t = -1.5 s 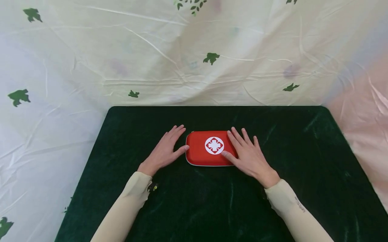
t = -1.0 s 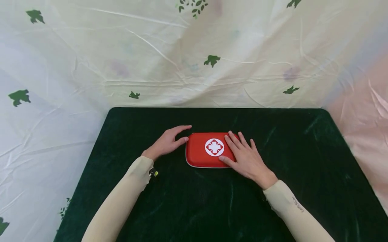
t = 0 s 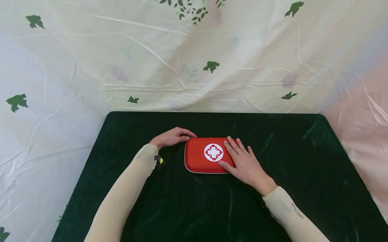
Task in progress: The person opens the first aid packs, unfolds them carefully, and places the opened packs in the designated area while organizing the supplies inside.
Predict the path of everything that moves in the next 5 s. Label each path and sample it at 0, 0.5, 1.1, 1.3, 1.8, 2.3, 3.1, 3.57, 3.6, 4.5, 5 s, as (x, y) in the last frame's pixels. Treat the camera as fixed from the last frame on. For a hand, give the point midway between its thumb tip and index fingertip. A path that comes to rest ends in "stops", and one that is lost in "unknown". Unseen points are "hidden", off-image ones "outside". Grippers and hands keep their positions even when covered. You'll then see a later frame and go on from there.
left hand: (193, 138) (191, 139) (188, 138) (187, 139) (184, 140) (182, 142) (179, 149) (179, 154) (179, 154) (179, 162) (179, 165)

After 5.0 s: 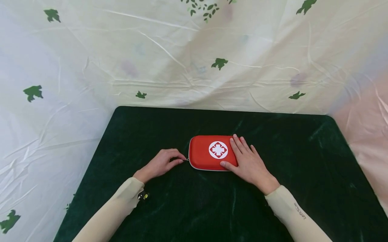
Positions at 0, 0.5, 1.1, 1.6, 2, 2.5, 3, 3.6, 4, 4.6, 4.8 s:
left hand: (185, 161) (185, 163) (186, 165) (188, 169) (192, 171) (199, 173) (204, 175) (205, 165) (200, 157) (200, 153) (199, 153)

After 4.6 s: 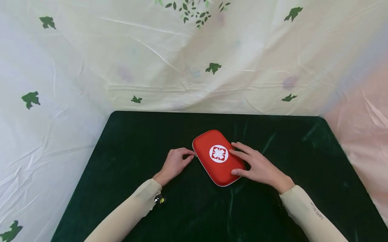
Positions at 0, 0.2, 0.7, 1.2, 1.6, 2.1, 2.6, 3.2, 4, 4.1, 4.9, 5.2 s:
left hand: (195, 155) (195, 155) (197, 152) (198, 149) (198, 150) (199, 154) (199, 157) (198, 159) (198, 164) (198, 164) (199, 175) (199, 178)
right hand: (232, 162) (224, 156) stops

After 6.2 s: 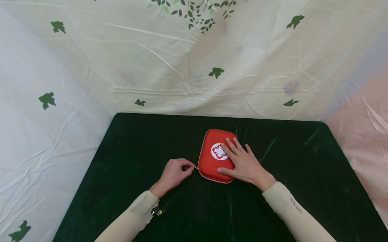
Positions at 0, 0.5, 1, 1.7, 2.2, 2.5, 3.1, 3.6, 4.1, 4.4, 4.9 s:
red zippered first aid case: (218, 156) (218, 156) (218, 157) (217, 157) (219, 158) (220, 158) (222, 161) stops
left hand: (195, 169) (196, 175) (201, 183) (202, 182) (200, 179) (197, 174) (194, 168) (194, 165) stops

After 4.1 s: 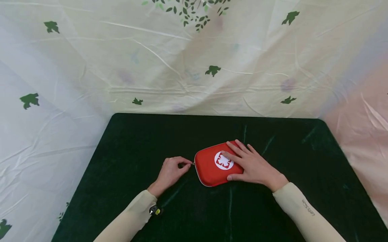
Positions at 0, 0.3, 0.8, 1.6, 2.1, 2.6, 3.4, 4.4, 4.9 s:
left hand: (192, 165) (192, 163) (191, 163) (192, 172) (194, 177) (197, 181) (205, 187) (195, 164) (199, 150)

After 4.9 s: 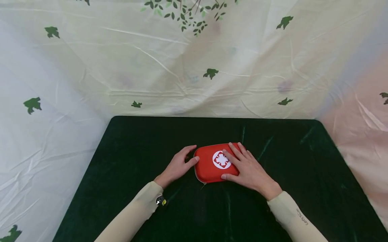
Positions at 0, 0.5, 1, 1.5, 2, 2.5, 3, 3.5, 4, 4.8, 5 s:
red zippered first aid case: (221, 162) (221, 162) (222, 162) (220, 162) (215, 159) (212, 160) stops

